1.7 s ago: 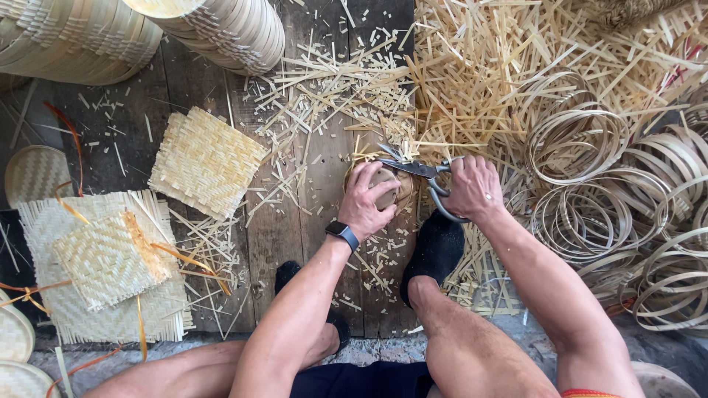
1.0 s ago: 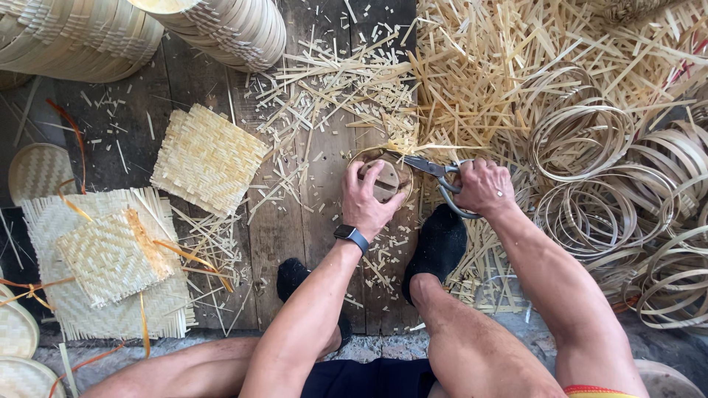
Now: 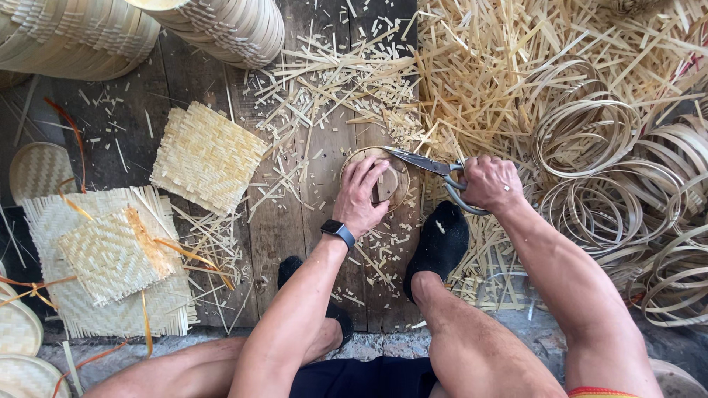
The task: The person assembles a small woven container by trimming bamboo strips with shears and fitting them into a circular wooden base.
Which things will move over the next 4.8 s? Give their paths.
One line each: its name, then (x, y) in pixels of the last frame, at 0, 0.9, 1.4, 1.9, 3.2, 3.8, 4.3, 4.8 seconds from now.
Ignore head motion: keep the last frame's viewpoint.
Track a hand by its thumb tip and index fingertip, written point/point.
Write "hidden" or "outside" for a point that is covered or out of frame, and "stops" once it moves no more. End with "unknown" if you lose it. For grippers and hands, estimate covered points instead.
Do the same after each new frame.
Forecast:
large metal shears: (445, 170) (438, 178) (456, 171) (468, 167) (476, 161) stops
small round woven bamboo tray: (375, 180) (382, 181) (380, 183) (383, 185) (393, 202) (387, 183) (389, 175) (401, 173)
round wooden mold block: (378, 182) (384, 180) (382, 181) (382, 182) (395, 202) (387, 181) (396, 184) (406, 190)
left hand: (386, 204)/(386, 164) (407, 186)/(368, 165) (401, 192)/(371, 164) (401, 192)/(369, 162) (369, 195)/(361, 187) (372, 210)/(375, 203) (358, 202)/(357, 185) (392, 170)/(391, 159)
right hand: (460, 179)/(477, 174) (441, 196)/(473, 179) (457, 186)/(483, 181) (466, 182)/(492, 184) (419, 192)/(422, 191) (412, 199)/(411, 201) (426, 182)/(427, 185) (382, 199)/(420, 179)

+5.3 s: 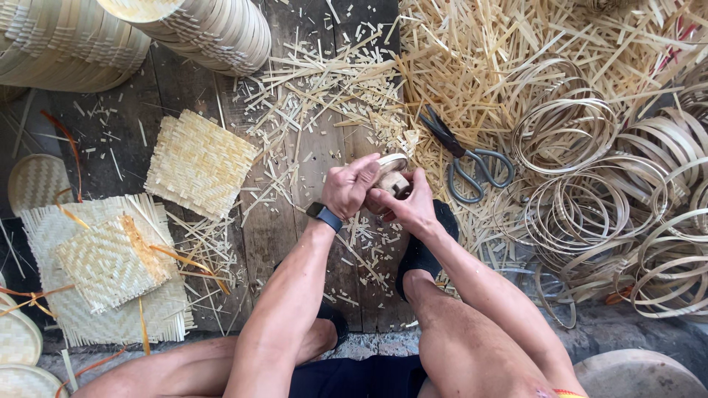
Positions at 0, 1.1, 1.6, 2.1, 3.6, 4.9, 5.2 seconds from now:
small round woven bamboo tray: (387, 170) (343, 160) (387, 163) (396, 167) (400, 179) (380, 178) (266, 26)
round wooden mold block: (393, 187) (382, 197) (375, 186) (368, 176) stops
left hand: (372, 169)/(374, 158) (296, 161)/(313, 149) (344, 183)/(352, 164) (362, 194)/(357, 174) (364, 199)/(364, 181) (369, 222)/(384, 206) (271, 87)/(282, 91)
right hand: (378, 195)/(401, 181) (391, 207)/(402, 187) (407, 187)/(407, 191) (398, 195)/(396, 203) (415, 196)/(409, 196) (424, 196)/(424, 202) (412, 205)/(417, 206)

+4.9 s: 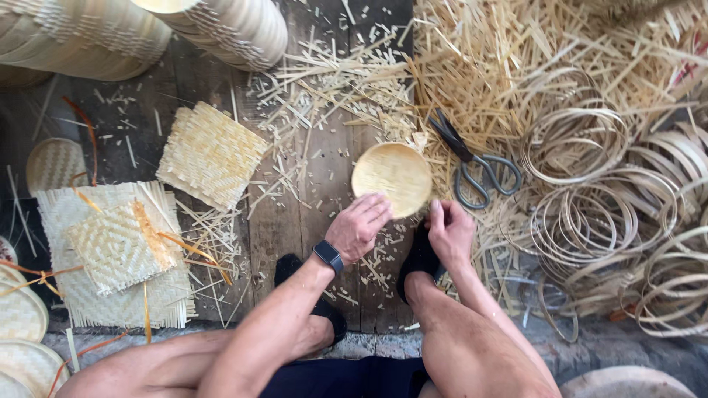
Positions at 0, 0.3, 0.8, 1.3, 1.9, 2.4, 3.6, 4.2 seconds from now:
small round woven bamboo tray: (392, 180) (294, 24) outside outside outside outside hidden hidden
square woven bamboo mat: (212, 155) (212, 155) (212, 155) (212, 155) (212, 155) (212, 155) (205, 138) (366, 175)
tall stack of small woven trays: (227, 25) (227, 25) (227, 25) (227, 25) outside outside outside outside
left hand: (377, 224)/(393, 209) (293, 83)/(303, 88) (190, 2)/outside (210, 16)/outside (273, 25)/(196, 29) outside/(175, 2) (236, 171)/(213, 148) (349, 217)/(352, 205)
right hand: (433, 202)/(432, 208) (420, 210)/(425, 212) (420, 207)/(425, 211) (420, 206)/(424, 209) (415, 207)/(418, 207) (420, 203)/(422, 202) (401, 182)/(399, 190) (425, 175)/(404, 179)

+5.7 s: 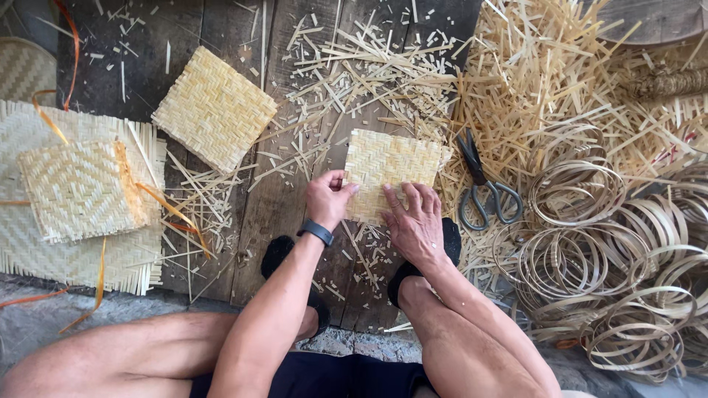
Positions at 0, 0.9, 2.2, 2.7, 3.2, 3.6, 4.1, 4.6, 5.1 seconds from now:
thin bamboo hoop: hidden hidden (506, 330) (460, 304) (422, 222) (404, 210) (387, 182) stops
left hand: (357, 183)/(350, 173) (362, 182)/(329, 155) (491, 216)/(512, 251) (421, 180)/(423, 244) (385, 155)/(392, 175) (380, 143)/(377, 166) (354, 170)/(351, 162) stops
right hand: (385, 216)/(386, 186) (612, 255)/(640, 254) (521, 288)/(525, 275) (438, 241)/(441, 241) (499, 178)/(478, 209) (478, 169)/(465, 201) (424, 184)/(428, 177) stops

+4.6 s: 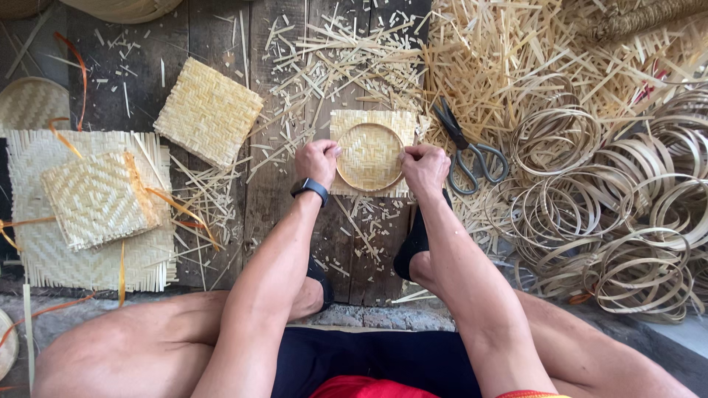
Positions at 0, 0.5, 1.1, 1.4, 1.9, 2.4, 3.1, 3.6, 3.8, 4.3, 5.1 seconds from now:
left hand: (337, 148)/(335, 145) (340, 150)/(335, 146) (340, 146)/(336, 141) (341, 147)/(336, 142) (379, 122)/(382, 110) (376, 117)/(382, 116) (379, 109)/(375, 111) (380, 115)/(370, 127) (379, 114)/(368, 128) (378, 112)/(366, 113) (339, 134)/(334, 142)
right hand: (404, 153)/(408, 149) (404, 154)/(409, 150) (403, 153)/(407, 150) (408, 155)/(411, 151) (367, 172)/(365, 188) (393, 156)/(394, 167) (396, 119)/(402, 114) (394, 124)/(396, 125) (397, 138)/(400, 138) (400, 100)/(400, 99) (344, 113)/(361, 117)

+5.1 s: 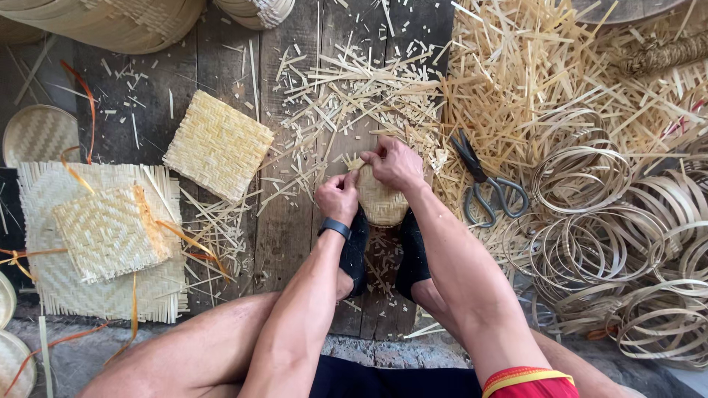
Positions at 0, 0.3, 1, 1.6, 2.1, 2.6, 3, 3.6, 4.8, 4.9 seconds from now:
large metal shears: (482, 179) (482, 179) (482, 179) (480, 185) (496, 205) (496, 197) (461, 207) (451, 199) (452, 193) (451, 193)
square woven bamboo mat: (383, 192) (383, 195) (387, 191) (395, 196) (404, 180) (395, 179) (395, 181) (402, 186) stops
thin bamboo hoop: (383, 193) (383, 196) (386, 194) (394, 200) (405, 182) (392, 180) (392, 182) (397, 186) (403, 192) (402, 191)
left hand: (355, 173)/(350, 179) (356, 174)/(354, 179) (358, 181)/(357, 176) (377, 227)/(382, 228) (417, 207)/(410, 174) (407, 207)/(399, 170) (403, 208)/(403, 171) (412, 210)/(409, 177) (424, 207)/(404, 171) (420, 207)/(403, 171)
right hand: (361, 155)/(379, 157) (361, 157)/(370, 154) (374, 157)/(389, 144) (494, 220)/(511, 199) (483, 219)/(506, 227) (465, 213)/(467, 224) (444, 220)/(452, 237) (469, 212)/(485, 206) (463, 208)/(484, 196) (468, 205)/(484, 197)

